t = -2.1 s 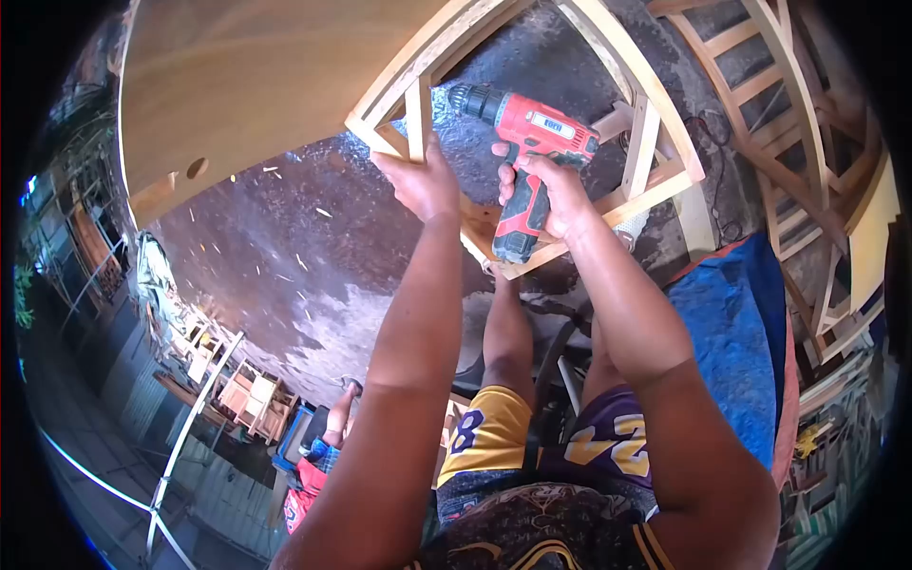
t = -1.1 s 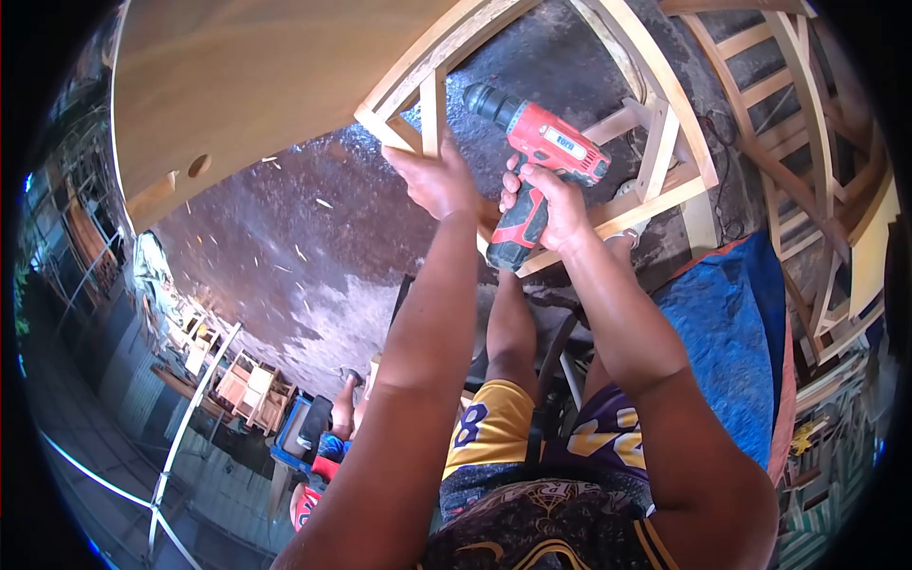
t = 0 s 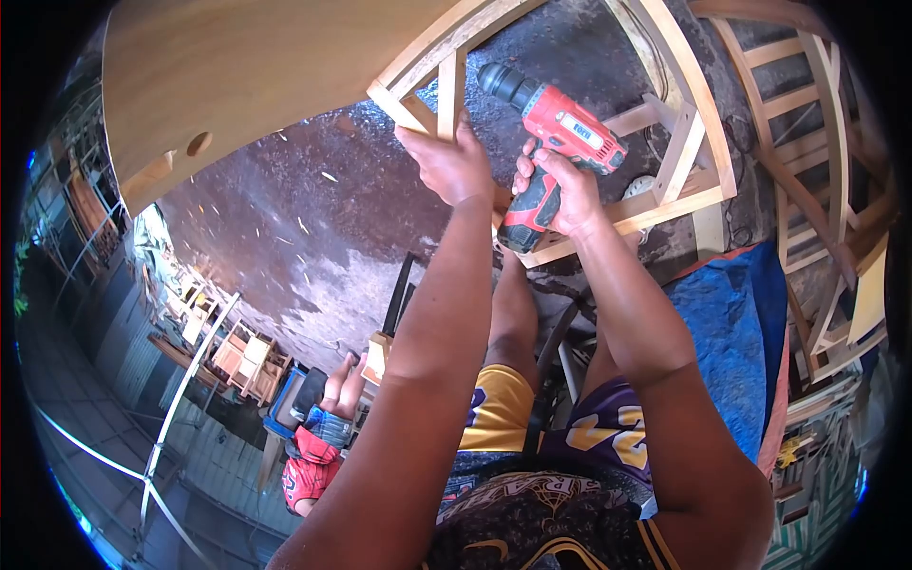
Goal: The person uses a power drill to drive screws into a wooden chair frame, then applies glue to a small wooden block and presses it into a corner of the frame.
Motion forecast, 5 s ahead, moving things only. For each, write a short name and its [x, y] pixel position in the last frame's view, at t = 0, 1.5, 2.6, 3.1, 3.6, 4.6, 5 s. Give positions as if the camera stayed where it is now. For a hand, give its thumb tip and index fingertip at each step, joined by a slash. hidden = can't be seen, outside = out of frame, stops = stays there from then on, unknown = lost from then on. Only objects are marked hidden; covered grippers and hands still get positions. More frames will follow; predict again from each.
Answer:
red cordless drill: [564, 134] [558, 126] hidden [550, 121] stops

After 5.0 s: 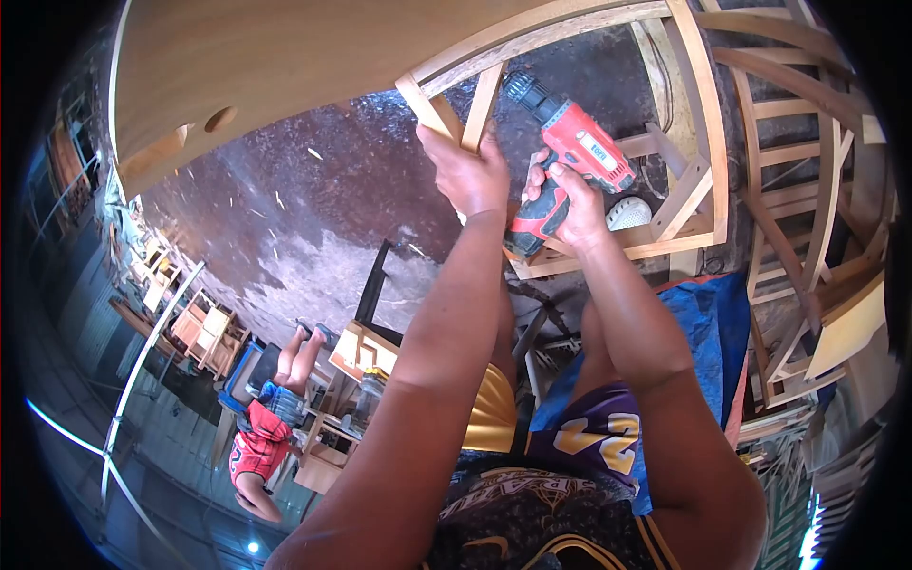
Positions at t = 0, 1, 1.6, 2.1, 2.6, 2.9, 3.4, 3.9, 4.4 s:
red cordless drill: [580, 147] [646, 211] [711, 307] [650, 367] [641, 412] [637, 468] outside outside outside
left hand: [487, 130]/[422, 125] [487, 128]/[425, 126] [493, 128]/[427, 120] [493, 131]/[425, 121] [500, 138]/[429, 121] [471, 232]/[464, 185] [541, 413]/[573, 397] [542, 542]/[560, 533] outside
right hand: [553, 167]/[542, 158] [614, 213]/[588, 188] [653, 283]/[632, 245] [598, 313]/[591, 280] [602, 358]/[596, 328] [603, 422]/[587, 418] [535, 556]/[536, 551] [457, 566]/[460, 563] [504, 562]/[509, 555]

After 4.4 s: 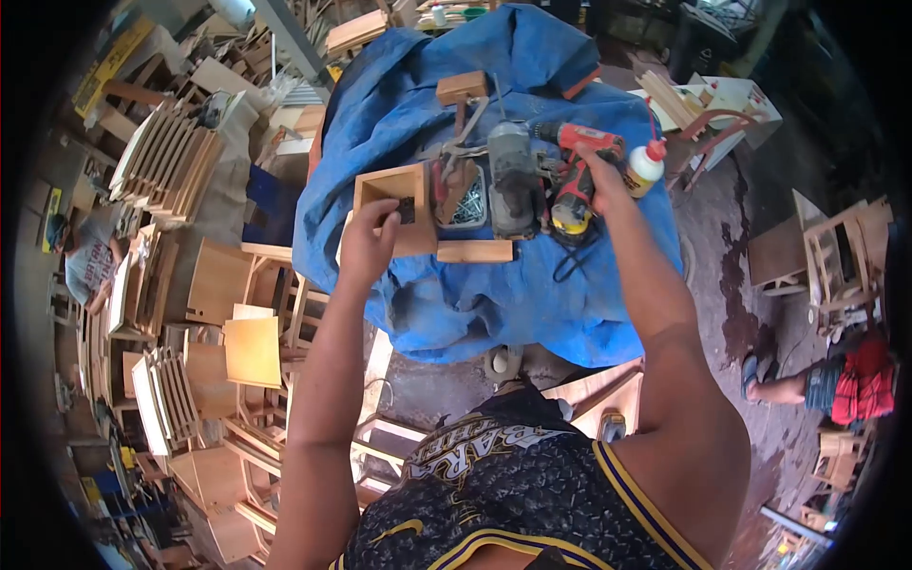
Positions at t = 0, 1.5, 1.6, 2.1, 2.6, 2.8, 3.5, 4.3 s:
red cordless drill: [586, 147] hidden hidden [520, 280] hidden hidden hidden hidden
gray and yellow impact driver: [613, 426] [613, 426] [613, 426] [624, 443] [388, 478] [347, 504] [361, 497] [335, 476]
small dark screw: hidden hidden hidden hidden hidden hidden [346, 531] [354, 509]
left hand: [398, 219]/[394, 204] [395, 193]/[393, 187] [393, 190]/[389, 184] [387, 432]/[393, 429] [354, 498]/[360, 492] [299, 520]/[304, 514] [342, 536]/[339, 531] [355, 517]/[352, 514]
right hand: [579, 144]/[570, 150] [687, 317]/[679, 314] [678, 363]/[678, 365] [618, 452]/[638, 440] [386, 511]/[363, 485] [347, 544]/[317, 505] [361, 513]/[343, 517] [322, 486]/[324, 495]

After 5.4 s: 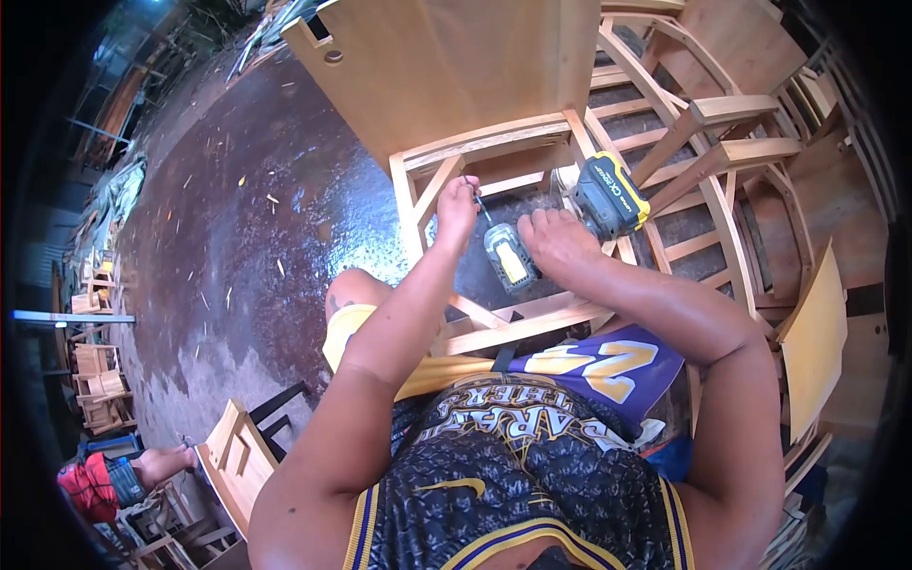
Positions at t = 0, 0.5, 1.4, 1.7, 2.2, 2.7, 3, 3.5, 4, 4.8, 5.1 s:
gray and yellow impact driver: [530, 245] [529, 243] [531, 239] [530, 241] [529, 242] [527, 237] [531, 229] [540, 211] [539, 215] [530, 214] [580, 198]
small dark screw: [475, 195] [476, 195] [469, 185] [469, 186] [470, 187] [463, 175] [462, 173] [463, 171] [463, 171] [459, 162] [490, 111]
left hand: [465, 186]/[477, 183] [466, 184]/[476, 178] [424, 195]/[428, 199] stops
right hand: [541, 242]/[538, 230] [539, 240]/[534, 227] [544, 235]/[539, 223] [543, 233]/[539, 225] [543, 231]/[540, 224] [541, 228]/[536, 219] [546, 216]/[537, 205] [550, 197]/[542, 189] [547, 197]/[540, 190] [543, 202]/[525, 184] [565, 225]/[558, 178]

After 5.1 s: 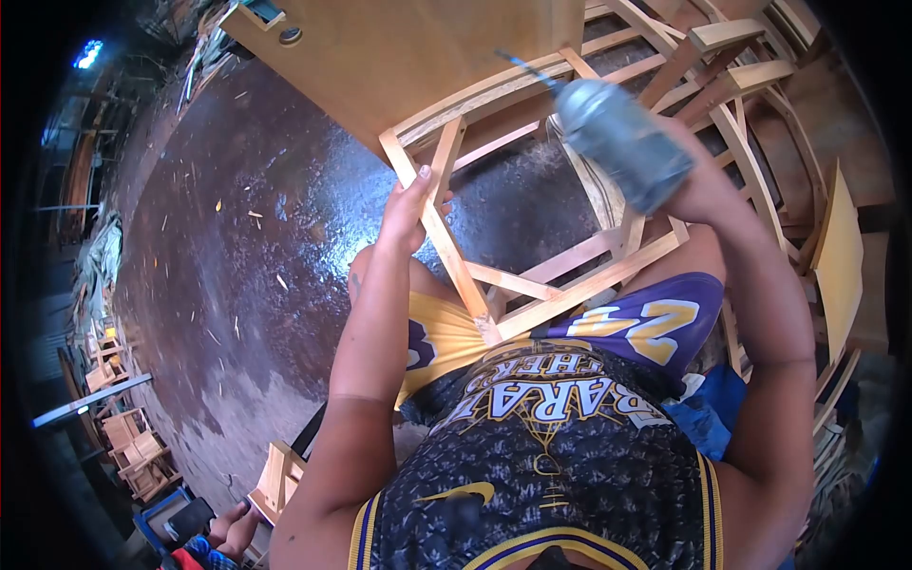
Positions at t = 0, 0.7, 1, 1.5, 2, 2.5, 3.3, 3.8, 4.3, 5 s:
gray and yellow impact driver: [624, 145] [678, 303] [576, 261] [567, 188] [566, 176] [565, 176] [562, 173] stops
small dark screw: [507, 57] [522, 206] [523, 235] [479, 136] [472, 131] [470, 132] [475, 129] [470, 128] stops
left hand: [431, 172]/[432, 171] [435, 186]/[440, 185] [435, 185]/[437, 183] [436, 193]/[436, 184] [435, 191]/[439, 187] [425, 149]/[391, 128] [452, 143]/[443, 114] stops
right hand: [620, 178]/[603, 126] [691, 341]/[682, 318] [570, 280]/[564, 262] [541, 214]/[535, 184] [543, 203]/[540, 176] [543, 202]/[539, 175] [538, 203]/[532, 173] stops

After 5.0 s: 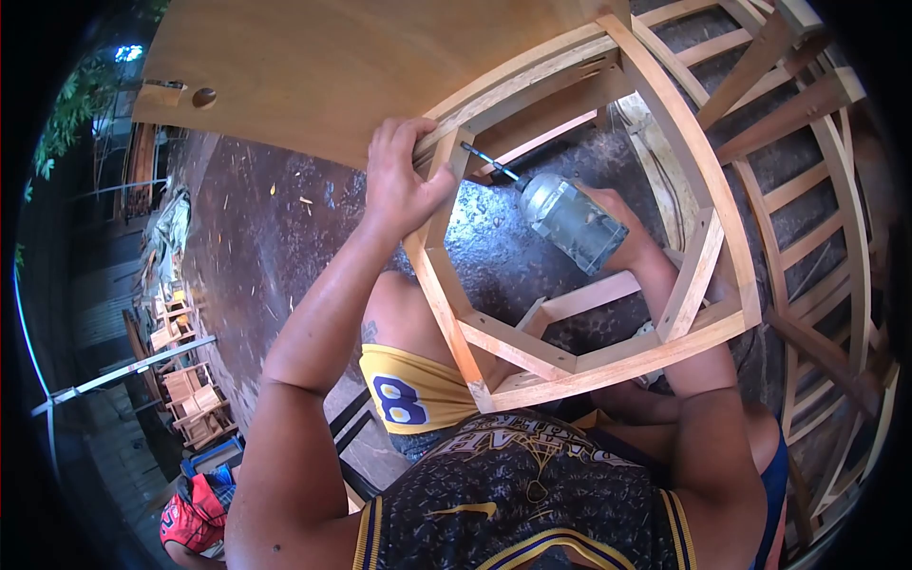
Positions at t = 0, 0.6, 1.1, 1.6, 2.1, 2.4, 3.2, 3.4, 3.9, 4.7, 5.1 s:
gray and yellow impact driver: [574, 224] [576, 224] [593, 227] [708, 377] hidden hidden hidden hidden hidden hidden hidden
left hand: [438, 164]/[428, 126] [439, 166]/[432, 126] [444, 164]/[444, 137] [453, 152]/[432, 137] [466, 234]/[464, 234] [671, 435]/[638, 418] [641, 495]/[604, 479] [664, 523]/[636, 489] [369, 431]/[374, 406] outside/[494, 557] outside
right hand: [560, 242]/[552, 204] [561, 243]/[553, 202] [584, 250]/[580, 221] [644, 342]/[647, 324] [799, 534]/[818, 491] unknown

